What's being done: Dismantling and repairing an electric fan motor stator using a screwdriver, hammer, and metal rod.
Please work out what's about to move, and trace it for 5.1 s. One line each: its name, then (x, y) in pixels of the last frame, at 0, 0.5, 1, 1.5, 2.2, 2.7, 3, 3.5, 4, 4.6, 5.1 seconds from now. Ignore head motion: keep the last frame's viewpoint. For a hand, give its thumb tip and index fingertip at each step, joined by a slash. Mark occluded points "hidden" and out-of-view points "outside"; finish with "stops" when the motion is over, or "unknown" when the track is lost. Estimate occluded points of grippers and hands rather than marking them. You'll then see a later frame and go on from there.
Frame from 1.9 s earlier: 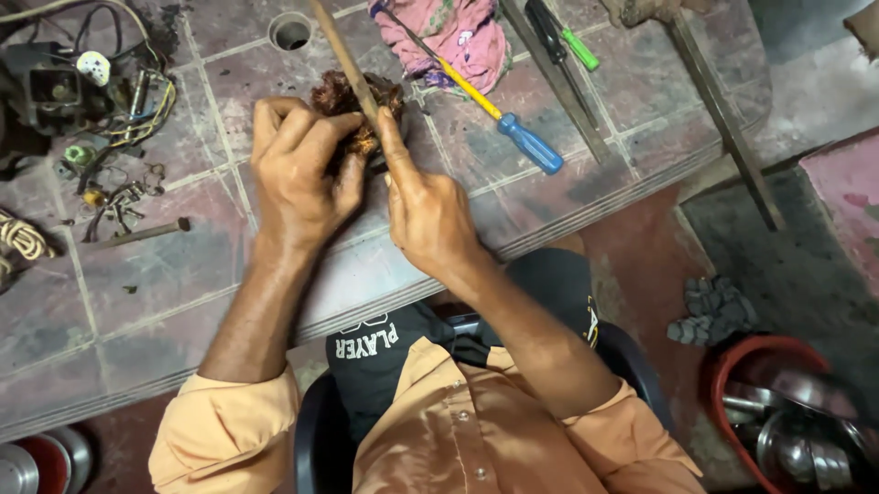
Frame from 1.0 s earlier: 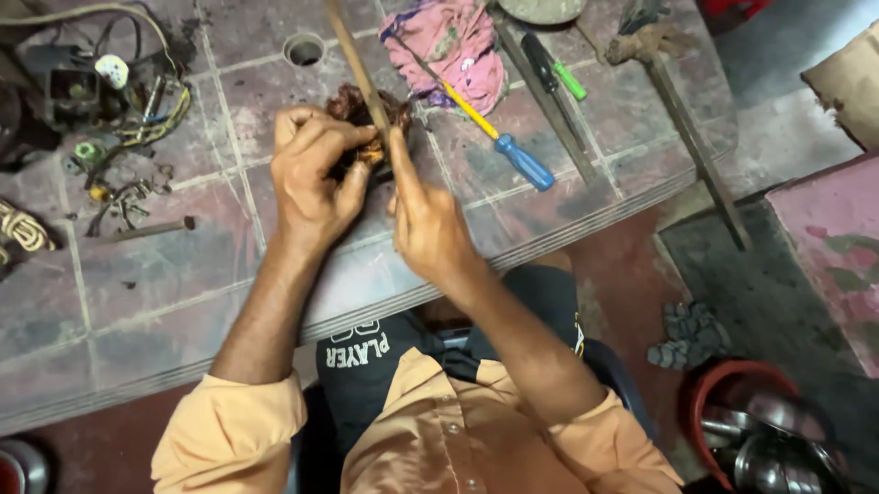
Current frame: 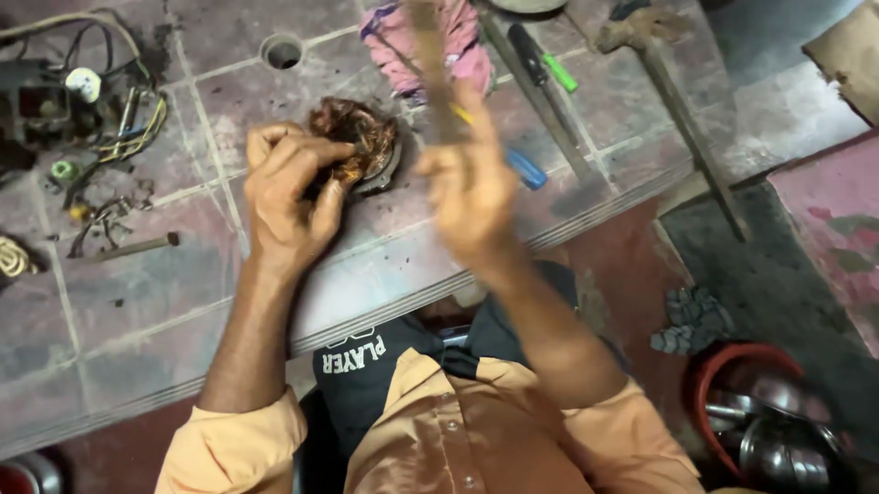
fan motor stator with copper windings: (357, 145) (327, 156) (334, 148) (350, 155) (354, 148) (347, 137) (346, 132) (329, 119) (345, 137) (343, 171) (335, 158)
rusty flat saw blade: (434, 75) (478, 62) (458, 79) (500, 97) stops
yellow screwdriver with blue handle: (463, 114) (463, 114) (449, 117) (501, 249) (487, 253) (501, 234) (463, 240) (372, 240) (460, 216) (395, 106) (465, 212)
left hand: (340, 180)/(340, 151) (317, 200)/(275, 117) (351, 201)/(305, 119) (352, 217)/(319, 84) (403, 204)/(329, 97) (373, 198)/(337, 65) (385, 166)/(345, 81) (367, 120)/(310, 66) (333, 112)/(322, 79) (334, 157)/(345, 116) (333, 151)/(326, 105)
right hand: (452, 152)/(458, 98) (540, 104)/(536, 80) (499, 172)/(502, 136) (574, 313)/(569, 276) (556, 308)/(546, 276) (569, 284)/(549, 237) (507, 295)/(496, 257) (387, 309)/(379, 283) (513, 284)/(505, 253) (490, 106)/(464, 80) (541, 278)/(532, 223)

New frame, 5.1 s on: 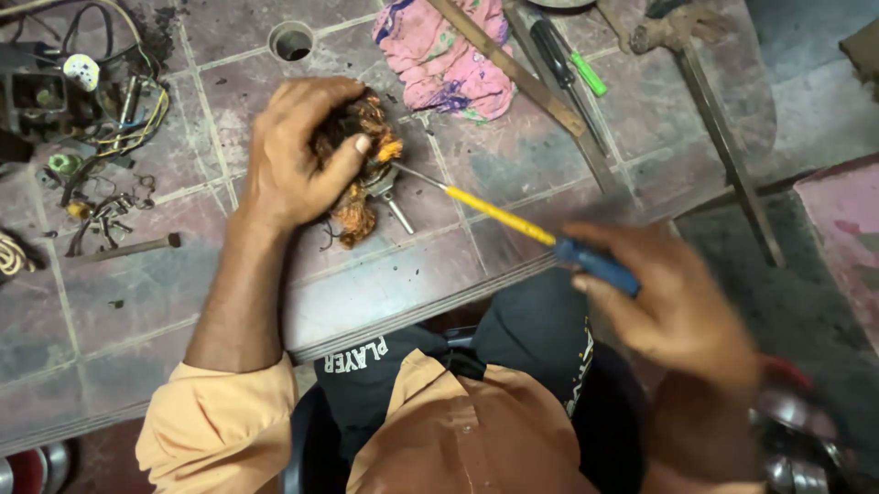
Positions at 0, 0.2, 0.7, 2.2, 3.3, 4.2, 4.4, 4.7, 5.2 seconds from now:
fan motor stator with copper windings: (358, 148) (365, 156) (386, 129) (366, 116) (372, 119) (351, 132) (351, 132) (357, 128) (365, 124)
yellow screwdriver with blue handle: (500, 215) (464, 248) (409, 280) (425, 258) (490, 261) (504, 252) (513, 252) (504, 253) (510, 257)
left hand: (357, 140)/(351, 89) (373, 142)/(369, 99) (402, 148)/(366, 133) (379, 148)/(356, 130) (390, 169)/(369, 132) (382, 191)/(354, 146) (373, 186)/(352, 145) (378, 176)/(359, 161) (361, 178)/(342, 180)
right hand: (572, 286)/(566, 228) (526, 320)/(508, 280) (408, 379)/(426, 309) (470, 350)/(459, 307) (526, 340)/(533, 298) (552, 320)/(562, 288) (557, 321)/(566, 289) (552, 321)/(559, 290) (561, 324)/(575, 292)

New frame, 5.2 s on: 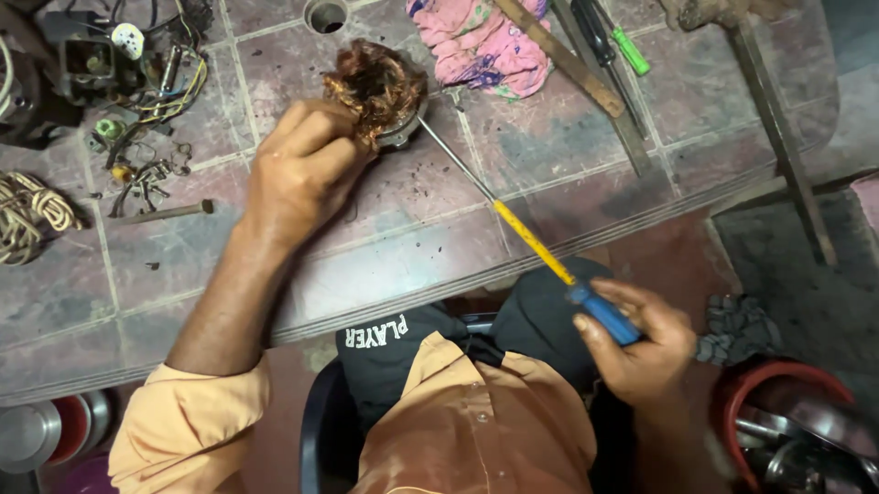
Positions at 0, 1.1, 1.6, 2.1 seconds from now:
fan motor stator with copper windings: (378, 93) (371, 90) (372, 81) (406, 101)
left hand: (373, 153)/(352, 155) (397, 164)/(370, 48) (358, 62)/(373, 46) (364, 66)/(405, 54)

